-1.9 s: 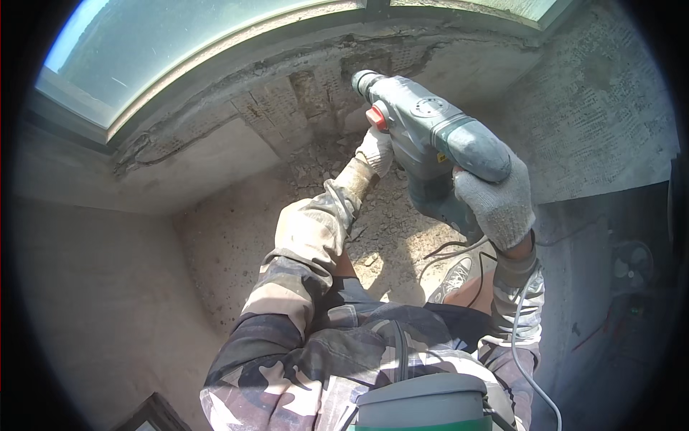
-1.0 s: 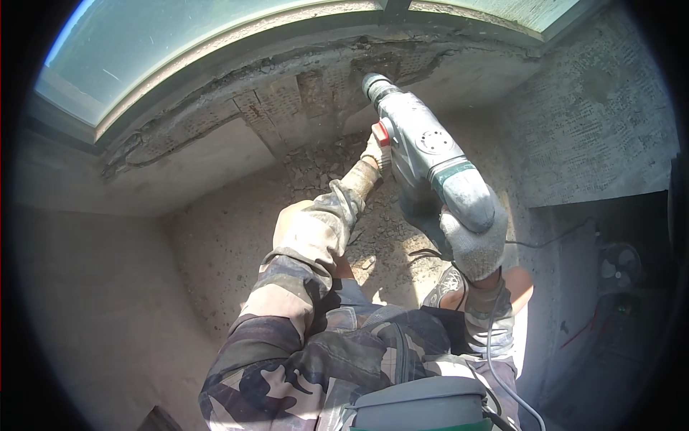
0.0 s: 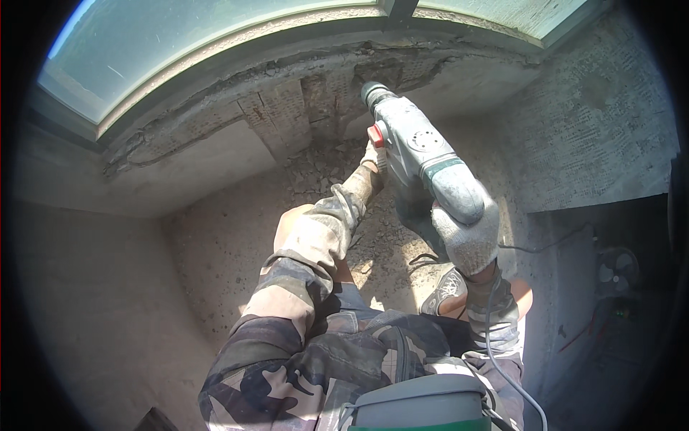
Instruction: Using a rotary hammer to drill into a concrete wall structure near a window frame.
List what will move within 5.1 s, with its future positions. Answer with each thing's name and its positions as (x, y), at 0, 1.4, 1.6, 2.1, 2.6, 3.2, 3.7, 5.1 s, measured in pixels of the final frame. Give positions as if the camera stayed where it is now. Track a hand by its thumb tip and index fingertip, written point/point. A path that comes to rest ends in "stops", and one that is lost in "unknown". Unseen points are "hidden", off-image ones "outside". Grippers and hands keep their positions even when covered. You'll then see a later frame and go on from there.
grey-green rotary hammer: (418, 156) (421, 157) (438, 156) (434, 145) (430, 149) (444, 135) (452, 138) (441, 131)
left hand: (387, 141)/(396, 138) (393, 137)/(399, 134) (407, 136)/(412, 133) (409, 136)/(415, 134) (406, 136)/(412, 135) (423, 119)/(432, 123) (432, 123)/(440, 118) (418, 125)/(426, 124)
right hand: (436, 211)/(449, 189) (429, 218)/(443, 195) (458, 212)/(467, 193) (452, 200)/(460, 181) (437, 207)/(451, 186) (464, 176)/(469, 157) (477, 182)/(481, 167) (462, 171)/(464, 160)

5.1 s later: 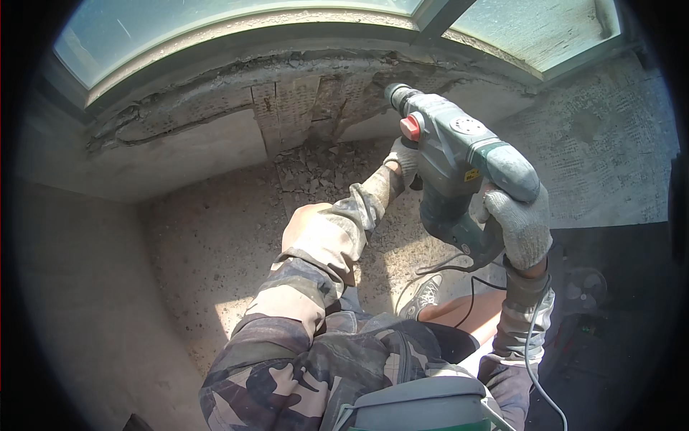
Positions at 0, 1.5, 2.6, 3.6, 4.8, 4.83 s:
grey-green rotary hammer: (454, 151) (442, 142) (434, 172) (463, 184) (436, 183) (435, 184)
left hand: (425, 139)/(431, 139) (418, 129)/(427, 132) (415, 147)/(415, 144) (429, 163)/(420, 161) (400, 166)/(378, 167) (399, 167)/(377, 168)
right hand: (484, 195)/(486, 185) (481, 198)/(479, 188) (444, 220)/(456, 208) (511, 217)/(509, 214) (479, 212)/(477, 208) (477, 212)/(476, 209)

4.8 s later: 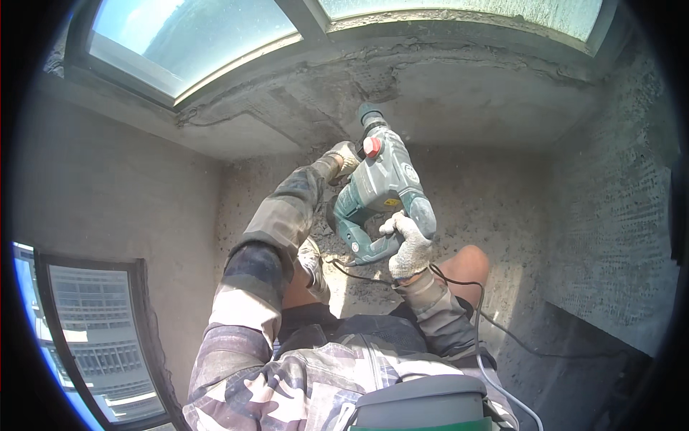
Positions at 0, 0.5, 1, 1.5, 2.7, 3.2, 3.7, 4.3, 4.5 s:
grey-green rotary hammer: (385, 179) (399, 163) (391, 173) (386, 174) (404, 165) (380, 176) (371, 183) (361, 184) (363, 180)
right hand: (399, 219)/(400, 216) (426, 197)/(426, 197) (426, 199)/(425, 196) (411, 204)/(412, 196) (451, 181)/(446, 178) (400, 207)/(400, 201) (373, 231)/(370, 237) (344, 241)/(350, 230) (346, 242)/(353, 231)

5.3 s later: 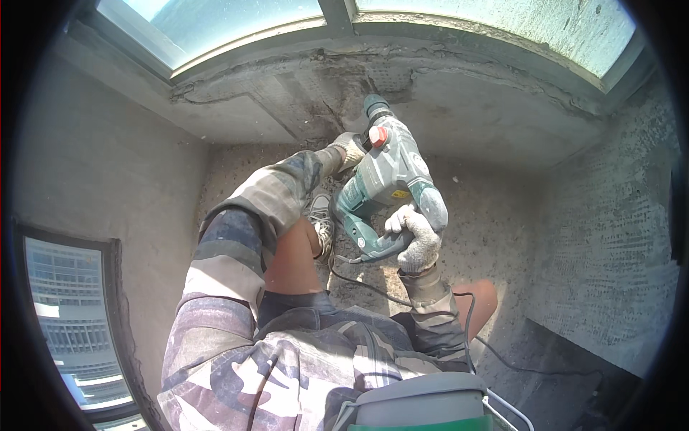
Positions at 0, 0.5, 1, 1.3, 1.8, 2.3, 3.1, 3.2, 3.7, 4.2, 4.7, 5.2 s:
grey-green rotary hammer: (391, 170) (386, 170) (407, 169) (418, 158) (415, 164) (416, 164) (414, 169) (413, 170) (407, 161) (406, 159) (404, 164) (418, 180)
left hand: (375, 150)/(368, 153) (375, 143)/(369, 146) (382, 151)/(373, 153) (382, 148)/(374, 149) (383, 151)/(378, 150) (386, 149)/(374, 147) (383, 151)/(374, 145) (384, 151)/(376, 146) (384, 140)/(375, 142) (377, 150)/(367, 145) (388, 146)/(381, 146) (391, 148)/(395, 142)
right hand: (408, 215)/(407, 214) (396, 219)/(396, 212) (443, 213)/(441, 207) (467, 191)/(462, 188) (457, 209)/(453, 200) (458, 203)/(454, 196) (454, 213)/(449, 203) (453, 214)/(448, 204) (448, 202)/(444, 196) (450, 198)/(446, 193) (435, 209)/(433, 199) (429, 252)/(428, 247)

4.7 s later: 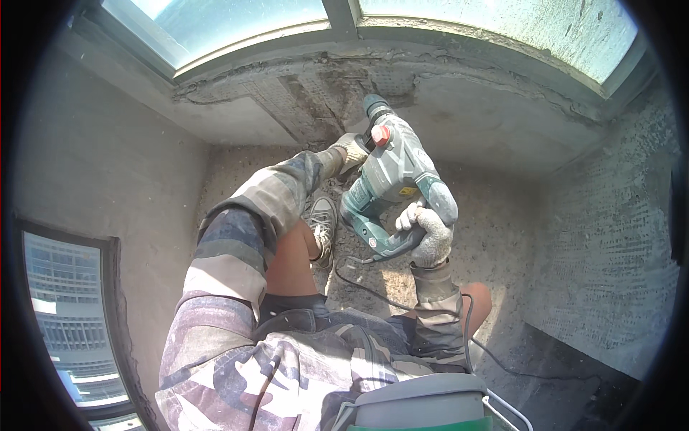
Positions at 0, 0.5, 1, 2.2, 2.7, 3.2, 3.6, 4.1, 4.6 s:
grey-green rotary hammer: (394, 170) (405, 185) (382, 153) (337, 94) (317, 119) (319, 119) (329, 121) (326, 123) (328, 129)
left hand: (380, 152)/(374, 152) (382, 154)/(386, 148) (384, 134)/(392, 134) (361, 119)/(361, 129) (354, 133)/(360, 140) (362, 120)/(378, 132) (367, 117)/(386, 129) (369, 118)/(391, 127) (372, 122)/(397, 128)
right hand: (422, 215)/(421, 205) (411, 257)/(409, 253) (355, 203)/(361, 199) (281, 46)/(303, 55) (213, 108)/(252, 103) (220, 132)/(229, 135) (240, 126)/(248, 129) (228, 142)/(239, 138) (213, 137)/(227, 136)

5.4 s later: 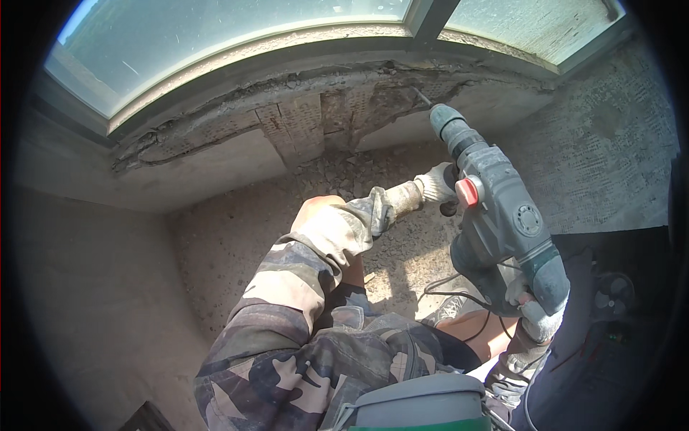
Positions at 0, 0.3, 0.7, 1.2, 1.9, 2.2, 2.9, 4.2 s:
grey-green rotary hammer: (504, 221) (493, 215) (475, 210) (459, 231) (426, 262) (423, 265) (403, 294) (493, 222)
left hand: (470, 195)/(467, 179) (451, 202)/(446, 187) (427, 218)/(406, 206) (396, 246)/(386, 238) (397, 274)/(398, 274) (380, 269)/(383, 268) (401, 296)/(407, 290) (442, 204)/(442, 203)
right hand: (527, 302)/(524, 283) (529, 273)/(522, 259) (527, 237)/(514, 217) (530, 249)/(518, 236) (488, 283)/(469, 261) (486, 300)/(472, 276) (425, 310)/(423, 299) (538, 275)/(537, 261)

